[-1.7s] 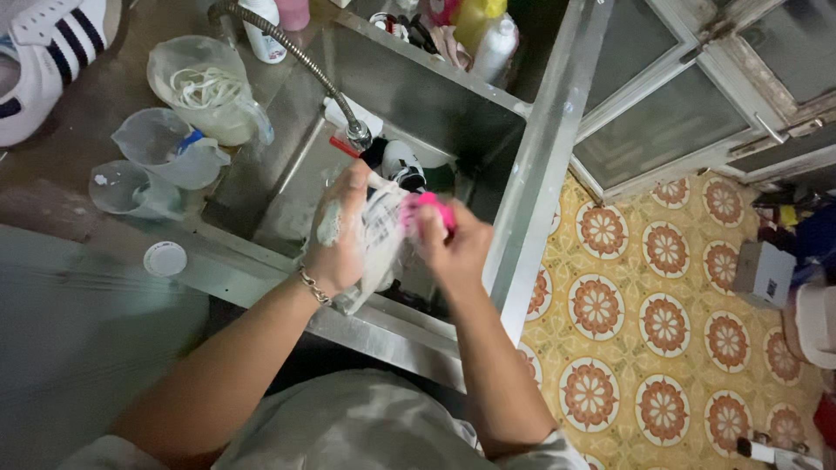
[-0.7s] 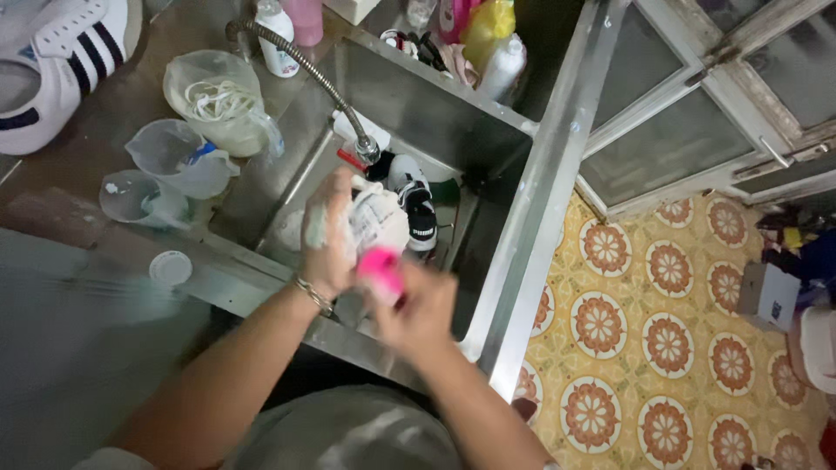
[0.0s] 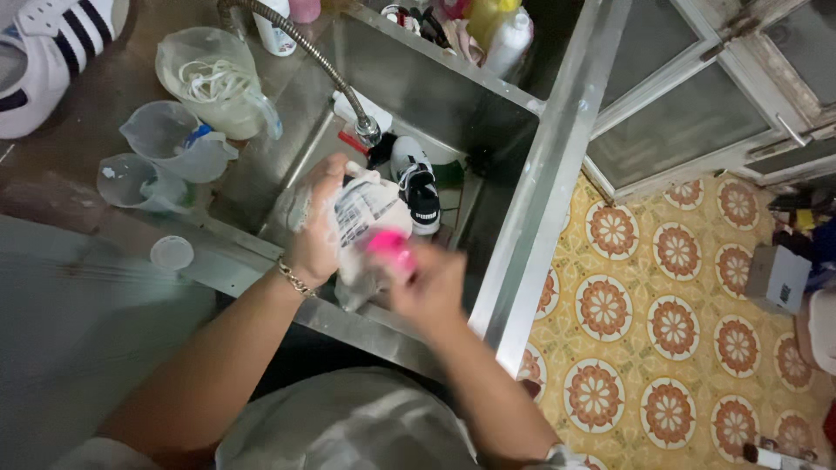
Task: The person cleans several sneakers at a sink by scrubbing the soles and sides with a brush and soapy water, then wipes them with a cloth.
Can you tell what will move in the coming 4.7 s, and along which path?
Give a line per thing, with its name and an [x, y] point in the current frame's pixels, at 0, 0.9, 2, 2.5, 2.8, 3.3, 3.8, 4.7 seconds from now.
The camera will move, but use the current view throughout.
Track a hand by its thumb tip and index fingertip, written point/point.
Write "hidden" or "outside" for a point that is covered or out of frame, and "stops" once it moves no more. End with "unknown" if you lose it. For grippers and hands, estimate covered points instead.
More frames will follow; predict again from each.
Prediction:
black and white Puma sneaker: [364, 225] [359, 231] [308, 282] [360, 260] [361, 260] [353, 261] stops
pink scrub brush: [391, 253] [413, 248] [467, 262] [375, 305] [398, 290] [385, 308] [396, 287] [397, 284]
left hand: [349, 166]/[375, 185] [345, 169]/[372, 196] [309, 342]/[285, 287] [377, 321]/[371, 300] [383, 328]/[386, 298] [376, 316]/[375, 295] [365, 323]/[368, 297] [359, 332]/[365, 294]
right hand: [382, 245]/[391, 257] [407, 243]/[412, 264] [498, 255]/[485, 268] [379, 295]/[400, 324] [400, 277]/[416, 304] [381, 314]/[398, 329] [388, 299]/[407, 313] [394, 289]/[396, 301]

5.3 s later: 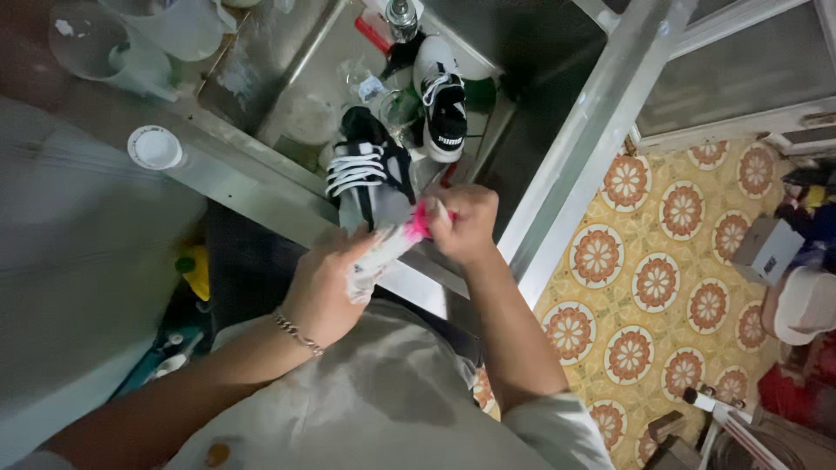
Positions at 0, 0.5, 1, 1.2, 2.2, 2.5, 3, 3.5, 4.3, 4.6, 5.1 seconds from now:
black and white Puma sneaker: [370, 185] [368, 185] [332, 208] [331, 203] [353, 195] [354, 195] [355, 196] [360, 193] [365, 194] [367, 199] [369, 226]
pink scrub brush: [421, 219] [368, 271] [410, 196] [398, 198] [419, 172] [414, 181] [402, 192] [417, 176] [428, 168] [439, 169] [485, 206]
left hand: [371, 274]/[382, 224] [367, 277]/[375, 242] [299, 254]/[316, 220] [315, 264]/[318, 204] [350, 247]/[355, 220] [349, 251]/[355, 226] [347, 251]/[358, 227] [347, 251]/[361, 227] [347, 250]/[355, 229] [347, 253]/[353, 234] [328, 264]/[337, 228]
right hand: [419, 215]/[438, 239] [356, 286]/[389, 290] [408, 189]/[430, 213] [386, 193]/[417, 220] [412, 171]/[439, 188] [412, 172]/[433, 196] [398, 183]/[418, 206] [413, 167]/[430, 190] [421, 166]/[439, 187] [434, 164]/[453, 183] [497, 190]/[492, 216]

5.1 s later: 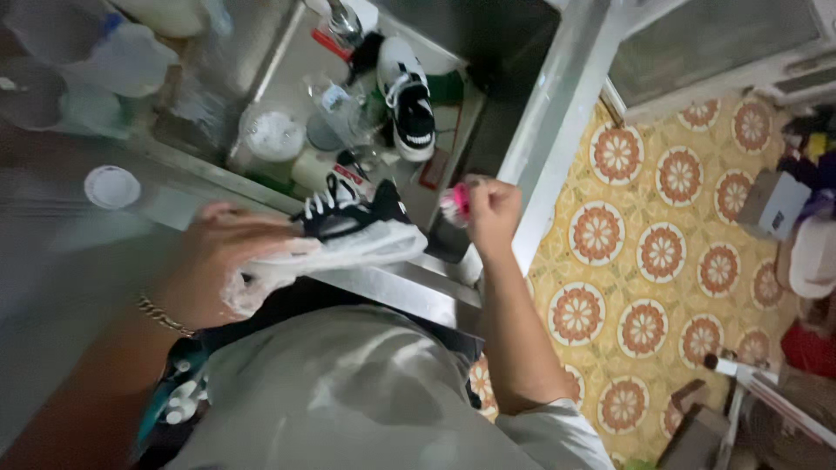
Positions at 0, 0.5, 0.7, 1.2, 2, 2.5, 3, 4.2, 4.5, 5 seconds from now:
black and white Puma sneaker: [333, 238] [339, 239] [355, 246] [332, 232] [321, 247] [316, 250] [392, 213] [361, 203] [356, 197] [333, 203]
pink scrub brush: [457, 204] [424, 240] [439, 245] [458, 233] [468, 218] [465, 217] [521, 228] [424, 274] [404, 268] [361, 256]
left hand: [295, 280]/[301, 244] [377, 231]/[364, 205] [388, 262]/[381, 224] [401, 268]/[404, 228] [388, 269]/[389, 226] [385, 277]/[394, 231] [396, 248]/[382, 230] [389, 277]/[379, 284] [363, 290]/[355, 291] [374, 301]/[324, 255]
right hand: [467, 186]/[465, 212] [438, 224]/[443, 252] [454, 225]/[455, 255] [446, 249]/[459, 277] [450, 242]/[467, 256] [462, 233]/[477, 251] [528, 208]/[514, 247] [423, 287]/[439, 299] [393, 286]/[417, 298] [369, 235]/[387, 270]

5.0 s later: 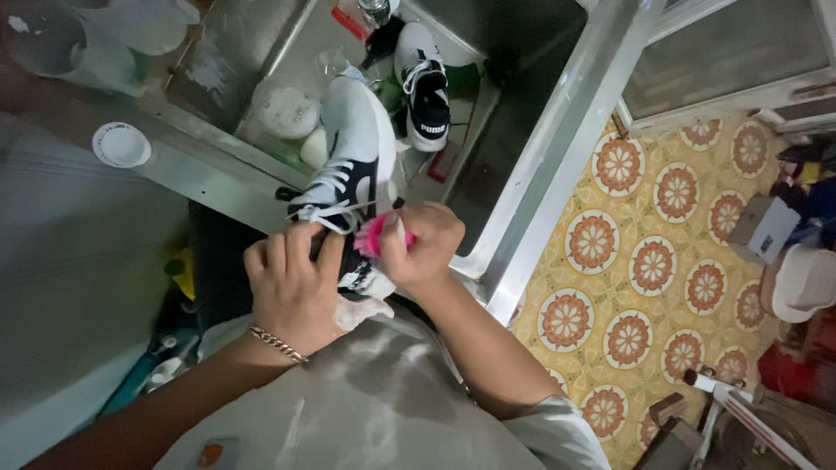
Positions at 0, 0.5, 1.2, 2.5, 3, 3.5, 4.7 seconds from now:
black and white Puma sneaker: [350, 180] [362, 189] [355, 213] [359, 226] [337, 256] [320, 255] [295, 268]
pink scrub brush: [376, 236] [384, 225] [403, 214] [389, 257] [433, 192] [400, 207] [368, 236]
left hand: [384, 285]/[337, 233] [343, 288]/[343, 214] [345, 289]/[348, 227] [349, 297]/[349, 232] [331, 344]/[338, 258] [298, 340]/[313, 269] [270, 350]/[269, 302]
right hand: [387, 216]/[401, 254] [391, 205]/[406, 231] [390, 239]/[408, 255] [388, 273]/[416, 283] [431, 206]/[415, 230] [408, 214]/[406, 236] [371, 245]/[388, 258]

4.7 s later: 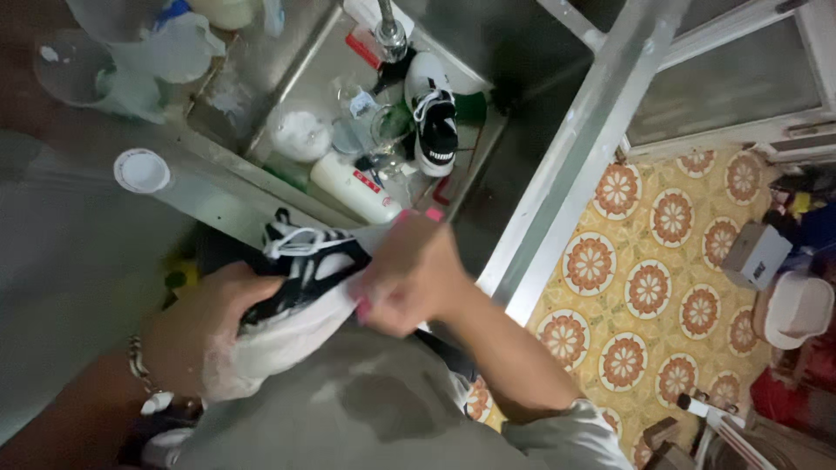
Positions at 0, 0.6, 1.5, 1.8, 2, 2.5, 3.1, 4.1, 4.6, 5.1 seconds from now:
black and white Puma sneaker: [307, 287] [325, 278] [333, 258] [309, 216] [299, 233] [277, 242] [285, 249] [292, 246] [276, 228] [297, 216]
pink scrub brush: [385, 261] [389, 258] [448, 181] [434, 177] [406, 176] [400, 185] [396, 190] stops
white-headed brush with dark handle: [380, 166] [380, 166] [380, 166] [380, 166] [380, 166] [380, 166] [394, 150] [333, 136] [277, 122] [110, 79]
left hand: [280, 370]/[281, 320] [299, 374]/[310, 302] [290, 348]/[302, 296] [257, 259]/[256, 259] [214, 320]/[228, 286] [293, 294]/[289, 247] [282, 266]/[289, 255] [281, 252]/[286, 253] [302, 241]/[272, 255] [333, 229]/[323, 233]
right hand: [387, 269]/[403, 283] [394, 263]/[414, 280] [452, 169]/[463, 191] [425, 190]/[436, 204] [424, 189]/[428, 192] [402, 172]/[404, 172] [424, 158]/[424, 148] [323, 137]/[325, 132] [411, 200]/[426, 178] [178, 91]/[144, 67]

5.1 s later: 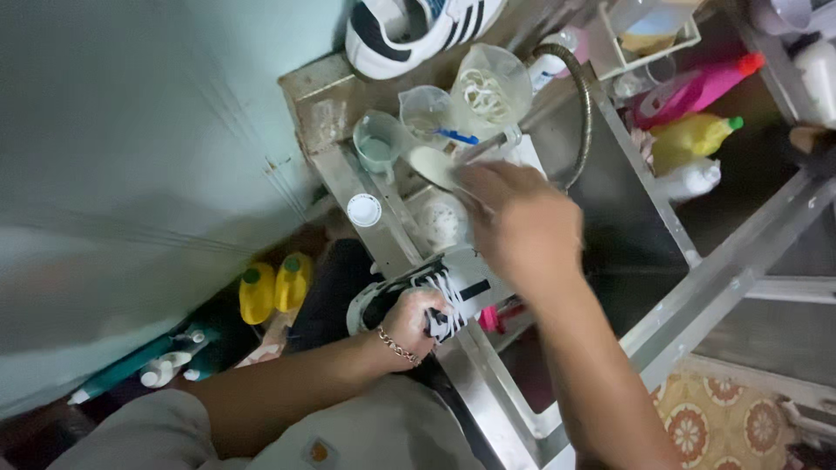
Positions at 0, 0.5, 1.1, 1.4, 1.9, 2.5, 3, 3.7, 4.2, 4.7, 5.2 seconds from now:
black and white Puma sneaker: [431, 290] [407, 304] [432, 296] [435, 321] [434, 321] [429, 321] [433, 323] [444, 311] [443, 324] [477, 331] [506, 335]
white-headed brush with dark handle: [451, 180] [395, 120] [518, 217] [559, 351] [564, 360] [550, 348] [591, 357] [536, 343] [568, 344] [565, 344] [522, 352]
left hand: [454, 314]/[444, 313] [453, 307]/[440, 308] [446, 336]/[440, 340] [458, 380]/[452, 376] [445, 376]/[437, 379] [444, 392]/[428, 387] [438, 380]/[430, 384] [453, 382]/[448, 384] [435, 371]/[426, 352] [475, 362]/[460, 342] [494, 356]/[483, 336]
right hand: [474, 200]/[463, 179] [388, 145]/[398, 152] [520, 242]/[518, 213] [551, 362]/[561, 340] [542, 364]/[545, 361] [538, 352]/[545, 348] [565, 362]/[570, 359] [530, 356]/[538, 352] [547, 346]/[551, 347] [545, 349]/[550, 347] [516, 357]/[523, 347]

